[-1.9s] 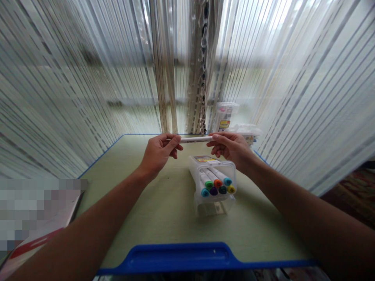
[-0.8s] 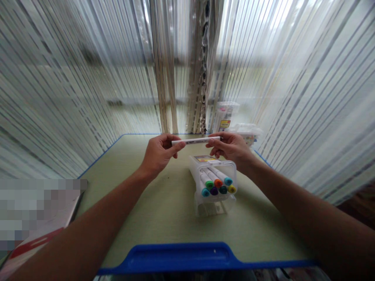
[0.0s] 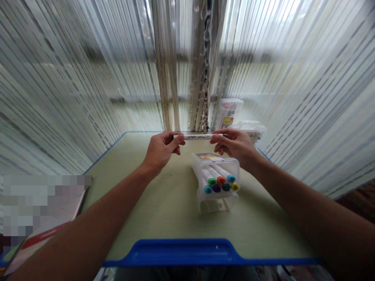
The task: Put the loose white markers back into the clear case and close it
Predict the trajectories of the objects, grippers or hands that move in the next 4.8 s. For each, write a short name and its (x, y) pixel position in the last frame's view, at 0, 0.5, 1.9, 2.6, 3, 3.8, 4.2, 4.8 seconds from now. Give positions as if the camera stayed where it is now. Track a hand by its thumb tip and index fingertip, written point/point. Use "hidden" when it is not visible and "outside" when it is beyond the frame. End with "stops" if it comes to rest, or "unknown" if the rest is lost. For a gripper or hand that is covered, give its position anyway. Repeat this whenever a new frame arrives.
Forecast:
white marker with black ends: (198, 137) (198, 134) (197, 135) (197, 134) (197, 134) (201, 135) (205, 132) (222, 127)
left hand: (188, 136)/(185, 137) (179, 132)/(183, 134) (186, 138)/(183, 135) (187, 138)/(183, 134) (186, 137)/(184, 133) (195, 135)/(193, 129) (203, 128)/(200, 124) (225, 127)/(231, 119)
right hand: (212, 137)/(213, 136) (216, 133)/(212, 132) (213, 137)/(211, 133) (211, 140)/(210, 133) (209, 141)/(209, 135) (205, 145)/(205, 140) (205, 145)/(210, 142) (210, 140)/(210, 136)

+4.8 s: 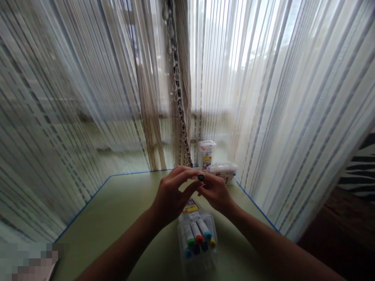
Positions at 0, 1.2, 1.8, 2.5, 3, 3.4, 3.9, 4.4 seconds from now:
white marker with black ends: (200, 178) (192, 173) (191, 180) (188, 189) (185, 193) (186, 195) (191, 180) (189, 183)
left hand: (200, 183)/(204, 176) (194, 177)/(191, 170) (180, 190)/(179, 184) (181, 193)/(183, 190) (180, 194)/(178, 194) (180, 193)/(177, 193) (180, 192)/(180, 185) (173, 188)/(178, 187)
right hand: (193, 188)/(193, 182) (192, 186)/(192, 183) (194, 184)/(197, 179) (190, 196)/(187, 186) (189, 202)/(183, 188) (192, 204)/(183, 192) (201, 178)/(200, 174) (201, 171)/(200, 176)

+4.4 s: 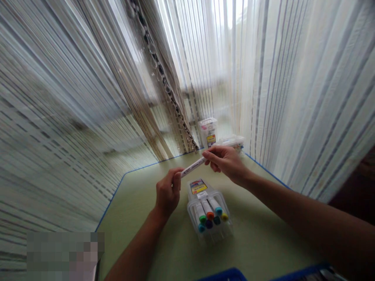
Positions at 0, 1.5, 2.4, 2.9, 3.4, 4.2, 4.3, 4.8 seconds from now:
white marker with black ends: (193, 166) (202, 165) (223, 194) (247, 225) (219, 207) (211, 202) stops
left hand: (179, 174)/(184, 172) (181, 182)/(184, 176) (185, 182)/(191, 177) (185, 183)/(192, 178) (186, 183)/(192, 178) (186, 183)/(192, 178) (186, 182)/(192, 179) (183, 180)/(189, 176)
right hand: (202, 153)/(203, 157) (213, 155)/(213, 161) unknown

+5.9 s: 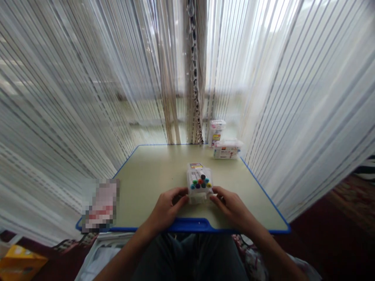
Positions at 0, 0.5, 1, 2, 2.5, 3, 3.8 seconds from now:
white marker with black ends: (201, 175) (201, 172) (200, 172) (211, 180) hidden hidden hidden
clear plastic marker case: (199, 177) (199, 176) (199, 177) (206, 182) (224, 184) (215, 164) (196, 167)
left hand: (189, 198)/(191, 192) (191, 197)/(193, 192) (192, 199)/(192, 193) (188, 189)/(192, 173) (213, 196)/(221, 176) (215, 181)/(209, 162) (192, 174)/(194, 155)
right hand: (211, 197)/(206, 195) (211, 197)/(206, 196) (213, 203)/(209, 191) (231, 209)/(223, 199) (239, 180)/(233, 185) (219, 164)/(220, 155) (202, 162)/(198, 147)

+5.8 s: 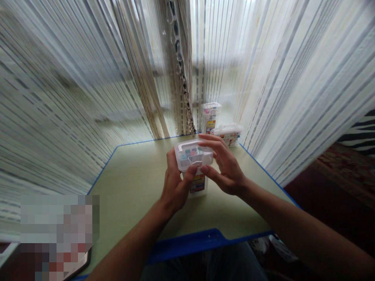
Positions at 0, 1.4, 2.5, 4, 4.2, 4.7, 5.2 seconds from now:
clear plastic marker case: (196, 167) (199, 177) (199, 176) (199, 174) (199, 175) (199, 177) (200, 180)
left hand: (194, 165)/(185, 149) (190, 180)/(192, 155) (198, 172)/(194, 155) (202, 174)/(194, 155) (202, 177)/(194, 156) (194, 179)/(194, 156) (192, 171)/(199, 162)
right hand: (201, 169)/(199, 146) (212, 171)/(203, 154) (204, 172)/(203, 154) (202, 180)/(202, 156) (202, 183)/(203, 156) (198, 182)/(204, 157) (205, 174)/(201, 160)

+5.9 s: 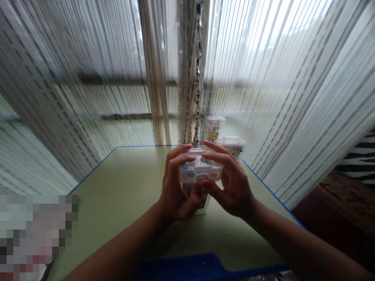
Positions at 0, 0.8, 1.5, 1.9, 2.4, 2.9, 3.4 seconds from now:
left hand: (203, 188)/(196, 160) (199, 183)/(196, 161) (189, 182)/(192, 159) (190, 190)/(186, 153) (187, 181)/(186, 150) (185, 165)/(184, 144) (185, 162)/(184, 143)
right hand: (200, 184)/(202, 157) (208, 185)/(203, 156) (205, 184)/(211, 148) (208, 185)/(208, 149) (215, 177)/(210, 146) (210, 168)/(208, 144) (208, 167)/(208, 143)

